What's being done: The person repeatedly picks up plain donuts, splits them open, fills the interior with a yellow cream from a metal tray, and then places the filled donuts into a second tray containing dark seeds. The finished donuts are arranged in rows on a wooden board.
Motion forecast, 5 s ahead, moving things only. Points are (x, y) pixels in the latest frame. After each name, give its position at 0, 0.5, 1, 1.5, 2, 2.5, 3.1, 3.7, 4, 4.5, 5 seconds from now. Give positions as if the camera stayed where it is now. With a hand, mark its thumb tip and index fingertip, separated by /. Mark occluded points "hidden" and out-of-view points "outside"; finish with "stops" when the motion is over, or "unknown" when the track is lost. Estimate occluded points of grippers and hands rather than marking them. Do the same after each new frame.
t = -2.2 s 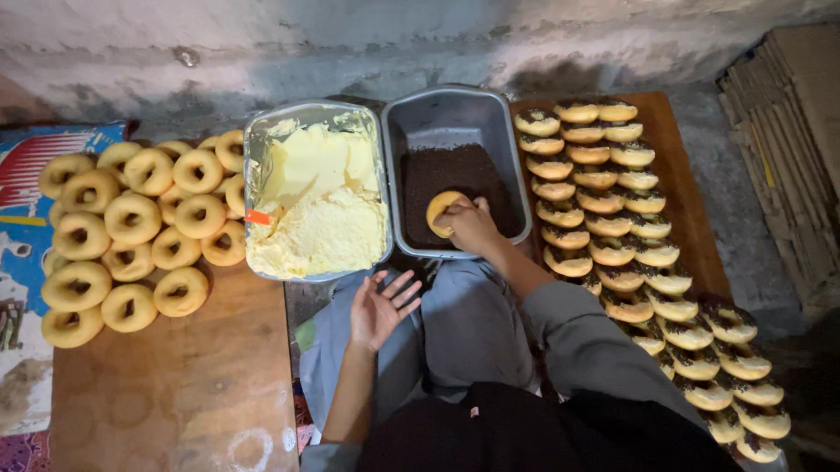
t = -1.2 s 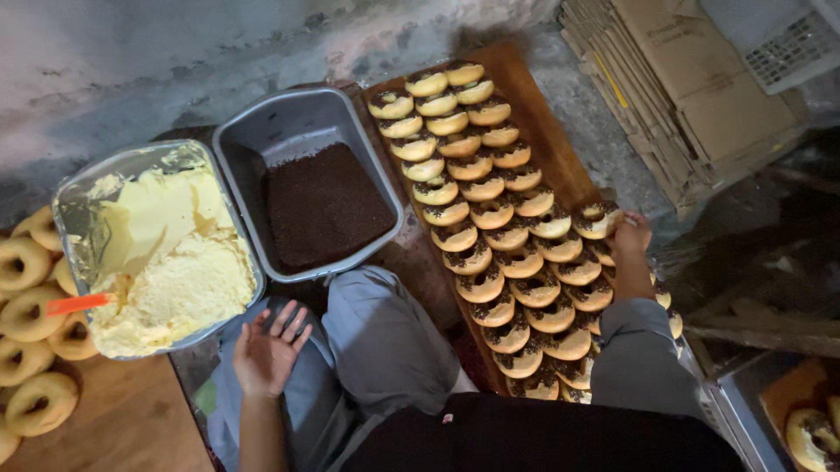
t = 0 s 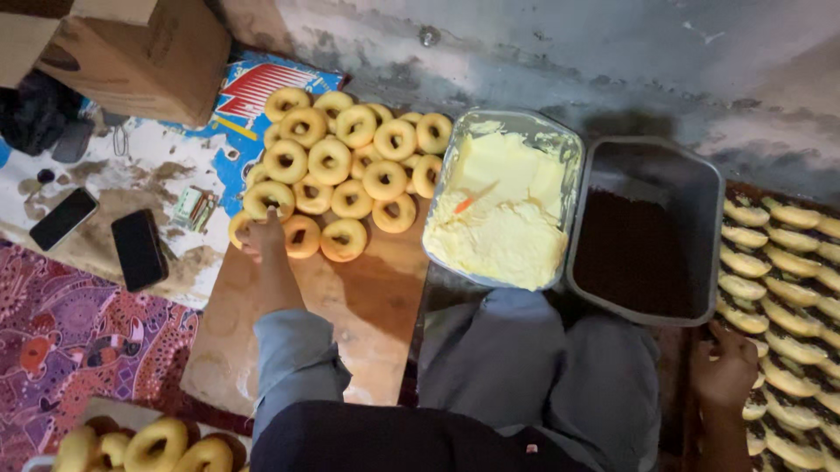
ring donut: (245, 231) (352, 263) (486, 304) (510, 249) (503, 271) (509, 328) (581, 333) (633, 239) (616, 238) (794, 349) outside
ring donut: (269, 202) (255, 226) (434, 314) (451, 307) (469, 305) (485, 318) (541, 312) (544, 315) (550, 322) (560, 322) (575, 328)
left hand: (275, 207)/(245, 222) (260, 225)/(218, 245) (430, 305)/(424, 292) (416, 287)/(445, 280) (430, 285)/(462, 275) (458, 289)/(494, 285) (510, 298)/(533, 287) (498, 296)/(523, 290) (504, 307)/(529, 309) (504, 302)/(531, 296) (508, 303)/(532, 296)
right hand: (707, 339)/(712, 324) (669, 326)/(680, 312) (482, 303)/(494, 275) (499, 270)/(490, 250) (498, 290)/(489, 267) (527, 342)/(511, 316) (573, 348)/(579, 319) (612, 251)/(622, 229) (609, 254)/(608, 235) (808, 376)/(807, 355) outside

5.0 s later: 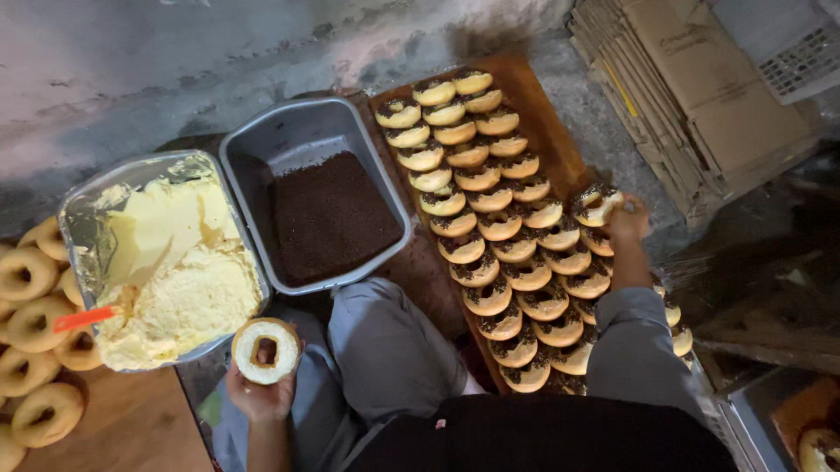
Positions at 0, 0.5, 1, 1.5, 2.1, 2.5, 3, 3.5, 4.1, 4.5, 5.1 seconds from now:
ring donut: (266, 350) (285, 341) (315, 227) (316, 221) (594, 174) (582, 183) hidden hidden (558, 216) stops
ring donut: (4, 448) (4, 448) (4, 448) (4, 448) (4, 448) (4, 448) (4, 448) outside (210, 397) (216, 395) (161, 411)
ring donut: (47, 416) (47, 416) (47, 416) (47, 416) (47, 416) (47, 416) (47, 416) (14, 428) (174, 372) (268, 322) (169, 424)
left hand: (231, 356)/(255, 329) (255, 343)/(287, 320) (264, 327)/(283, 315) (245, 342)/(262, 326) (134, 423)/(159, 404) outside/(109, 457) (63, 457)/(92, 442) outside (176, 406)/(170, 391) (185, 420)/(201, 395) (97, 453)/(138, 406)
right hand: (612, 196)/(622, 185) (571, 197)/(586, 184) (338, 224)/(328, 217) (338, 215)/(330, 209) (614, 180)/(625, 169) (598, 172)/(603, 168) (553, 192)/(568, 183) (466, 221)/(473, 203) (259, 347)/(246, 317) (275, 326)/(260, 302) (199, 444)/(169, 447)

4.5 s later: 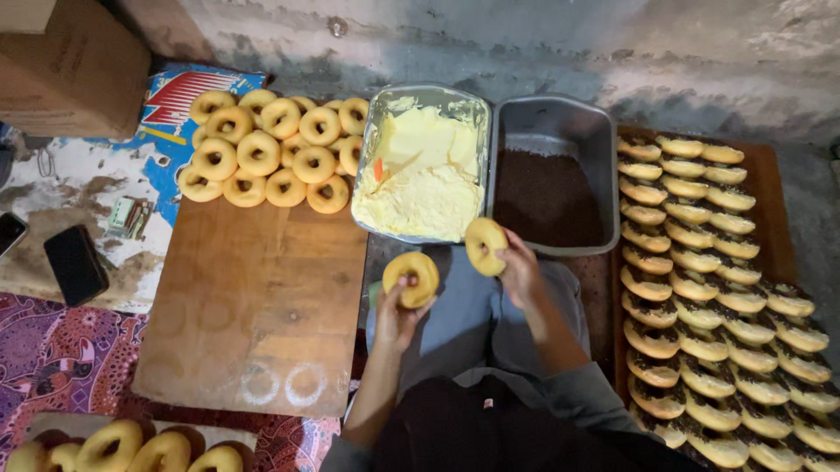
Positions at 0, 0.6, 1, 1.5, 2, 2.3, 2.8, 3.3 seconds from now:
ring donut: (411, 279) (371, 267) (378, 266) (384, 264) (400, 269) (422, 267) (448, 260) (464, 258)
ring donut: (487, 246) (402, 273) (410, 211) (397, 231) (407, 249) (452, 243) (484, 263) (516, 216)
left hand: (399, 280)/(409, 271) (338, 265)/(368, 252) (344, 263)/(372, 249) (353, 261)/(382, 248) (371, 256)/(401, 246) (392, 257)/(420, 248) (424, 265)/(450, 246) (435, 255)/(463, 242)
right hand: (498, 251)/(489, 228) (412, 299)/(397, 287) (405, 238)/(400, 221) (406, 253)/(396, 234) (422, 268)/(407, 245) (459, 275)/(450, 242) (476, 290)/(480, 257) (497, 243)/(508, 210)

